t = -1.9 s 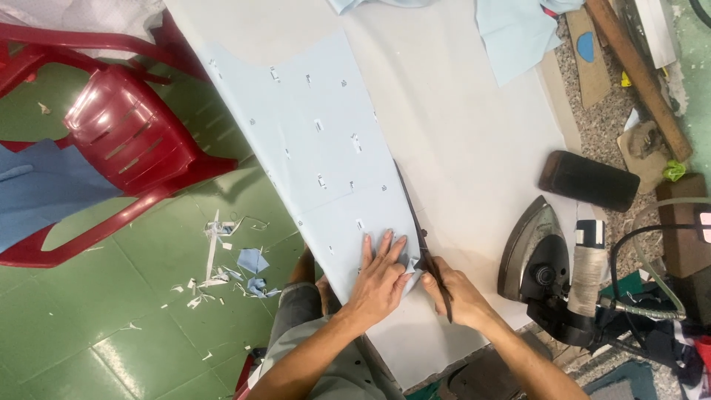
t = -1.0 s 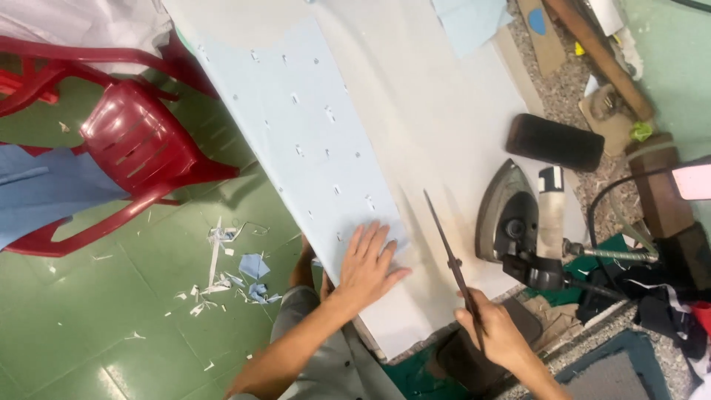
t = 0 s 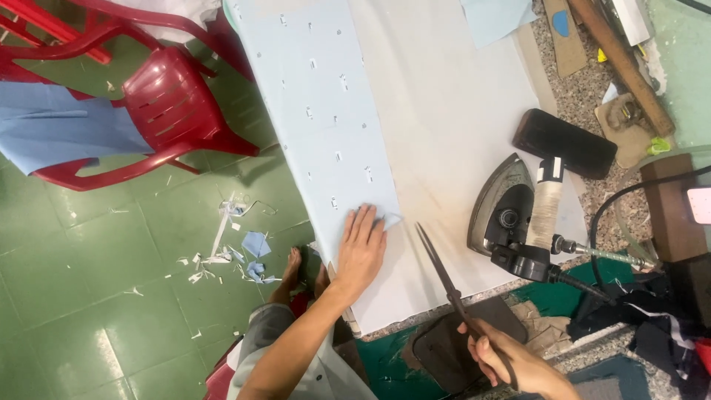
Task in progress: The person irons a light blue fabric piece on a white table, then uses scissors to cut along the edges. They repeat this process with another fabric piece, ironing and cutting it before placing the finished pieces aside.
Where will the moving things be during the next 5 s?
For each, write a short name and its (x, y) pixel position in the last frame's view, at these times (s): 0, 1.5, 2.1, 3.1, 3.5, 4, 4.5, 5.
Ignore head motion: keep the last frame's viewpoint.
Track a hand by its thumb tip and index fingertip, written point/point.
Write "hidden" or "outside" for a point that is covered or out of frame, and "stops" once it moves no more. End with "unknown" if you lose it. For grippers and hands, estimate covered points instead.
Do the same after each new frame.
large dark tailor's scissors: (453, 296) (402, 233) (399, 216) (421, 165) (425, 85) (412, 83) hidden hidden
large light blue patterned fabric panel: (322, 117) (322, 117) (322, 117) (322, 117) (322, 117) (278, 82) (37, 6) outside
left hand: (382, 231)/(381, 220) (391, 242)/(397, 228) (389, 242)/(398, 229) (330, 226)/(334, 215) (213, 127)/(220, 118) (221, 137)/(225, 119) (92, 120)/(99, 120) outside
right hand: (476, 336)/(453, 334) (410, 275)/(402, 278) (403, 247)/(402, 263) (409, 202)/(429, 200) (410, 136)/(419, 112) (322, 115)/(347, 118) outside outside

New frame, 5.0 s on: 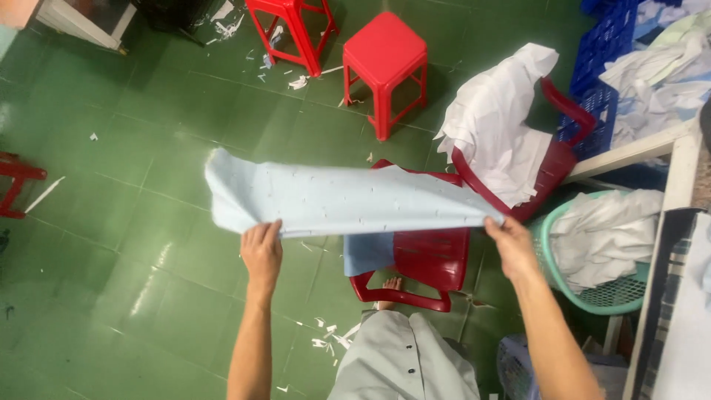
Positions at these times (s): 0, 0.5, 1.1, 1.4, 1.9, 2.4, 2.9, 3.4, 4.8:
large light blue patterned fabric panel: (350, 200) (375, 214) stops
left hand: (273, 233)/(280, 223) (355, 273)/(355, 260) outside outside outside outside outside outside outside
right hand: (485, 217)/(488, 215) (468, 306)/(476, 301) outside outside outside outside outside outside outside

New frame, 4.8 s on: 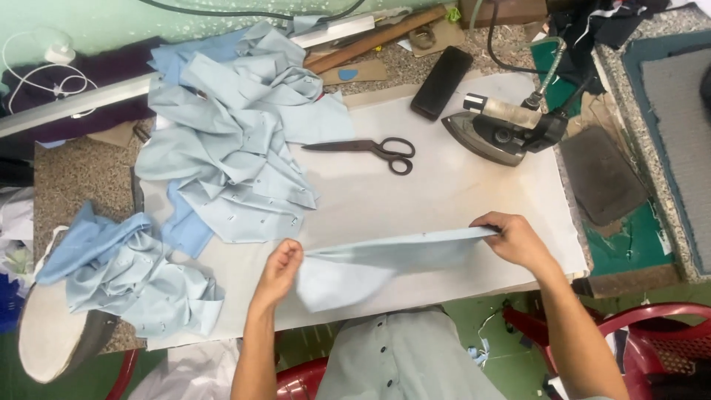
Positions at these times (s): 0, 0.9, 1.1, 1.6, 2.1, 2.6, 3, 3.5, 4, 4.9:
steam iron with wrapped handle: (500, 131) (500, 131) (500, 131) (500, 131) (494, 134) (503, 141) (463, 236) (292, 276) (281, 280) (431, 236)
light blue fabric yoke piece: (383, 261) (390, 220) (377, 205) (375, 250) (378, 248) (371, 244) stops
left hand: (299, 251)/(303, 252) (297, 225)/(294, 224) (272, 235)/(272, 237) (282, 289)/(289, 284) (396, 273)/(385, 251) (495, 273)/(474, 243) (410, 243)/(389, 221) (238, 300)/(213, 293) (243, 315)/(228, 301) (308, 266)/(286, 246)
right hand: (488, 238)/(472, 222) (477, 197)/(483, 173) (488, 206)/(498, 173) (491, 247)/(481, 247) (529, 153)/(530, 109) (488, 130)/(494, 113) (446, 248)/(452, 225) (257, 297)/(274, 277) (240, 295)/(261, 281) (415, 219)/(433, 225)

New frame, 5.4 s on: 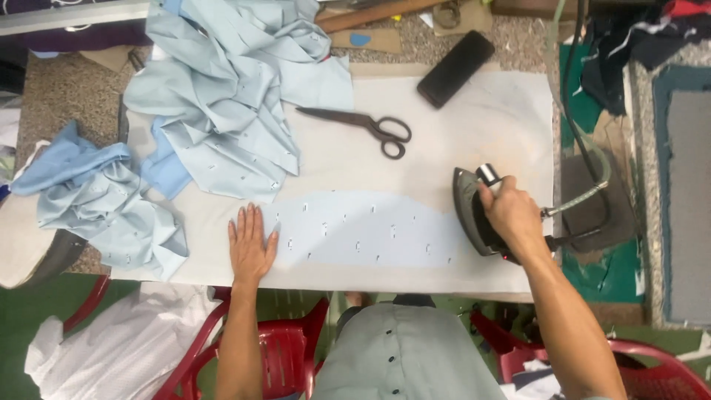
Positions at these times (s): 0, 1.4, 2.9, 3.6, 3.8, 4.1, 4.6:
steam iron with wrapped handle: (489, 211) (499, 161) (499, 161) (499, 161) (499, 161) (499, 161) (492, 160)
light blue fabric yoke piece with neckline: (144, 244) (142, 243) (350, 235) (333, 192) (347, 219) (349, 230) (352, 230)
left hand: (276, 231)/(259, 209) (235, 241)/(234, 240) (328, 227)/(328, 215) (220, 212)/(227, 202) (240, 238)/(244, 232) (246, 253)/(251, 247) (334, 252)/(330, 240)
right hand: (478, 188)/(500, 195) (294, 263)/(289, 237) (394, 219)/(397, 219) (440, 218)/(433, 219) (437, 241)/(431, 241) (451, 259)/(442, 255) (503, 187)/(511, 166)

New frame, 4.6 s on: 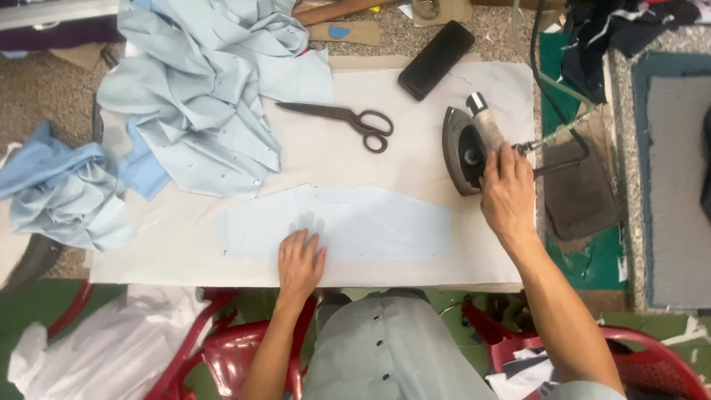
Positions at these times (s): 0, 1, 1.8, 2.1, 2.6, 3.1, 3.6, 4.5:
large dark tailor's scissors: (344, 114) (344, 114) (344, 114) (344, 114) (344, 114) (348, 113) (397, 160) (374, 241)
steam iron with wrapped handle: (475, 150) (268, 233) (345, 225) (419, 223) (488, 183) (495, 175) stops
light blue fabric yoke piece with neckline: (336, 226) (336, 226) (336, 226) (336, 226) (336, 226) (336, 226) (322, 226) (292, 228)
left hand: (320, 247)/(315, 235) (195, 248)/(171, 235) (269, 229)/(246, 202) (268, 227)/(248, 201) (338, 237)/(327, 222) (440, 241)/(435, 243) (433, 231)/(430, 237) (222, 233)/(218, 232)
right hand: (486, 177)/(493, 155) (217, 242)/(243, 227) (311, 213)/(337, 217) (400, 203)/(422, 210) (478, 160)/(500, 164) (374, 138)/(367, 122) (399, 205)/(412, 181) (383, 277)/(386, 270)

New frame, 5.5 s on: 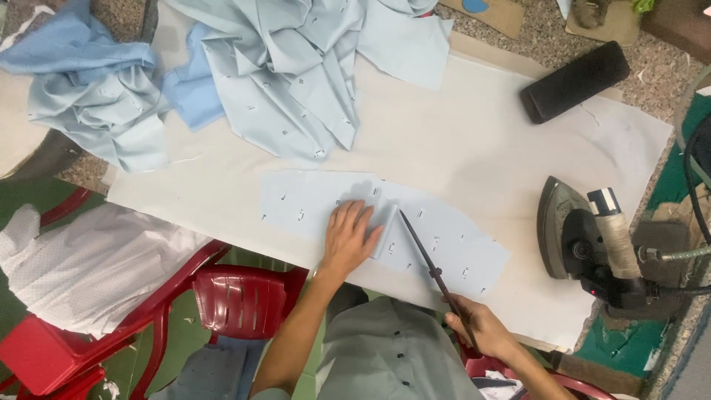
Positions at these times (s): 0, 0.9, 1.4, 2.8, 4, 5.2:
large dark tailor's scissors: (434, 272) (433, 264) (468, 199) (468, 159) (468, 159) hidden
light blue fabric yoke piece: (417, 239) (417, 239) (417, 239) (417, 239) (417, 239) (193, 366)
light blue fabric yoke piece with neckline: (328, 209) (328, 208) (328, 208) (328, 208) (334, 210) outside
left hand: (381, 225)/(372, 208) (405, 238)/(395, 204) (406, 238)/(395, 206) (374, 247)/(358, 224) (294, 209)/(280, 214) outside
right hand: (444, 314)/(439, 306) (440, 302)/(439, 298) (453, 243)/(471, 228) outside (337, 223)/(337, 218) (199, 344)/(189, 332)

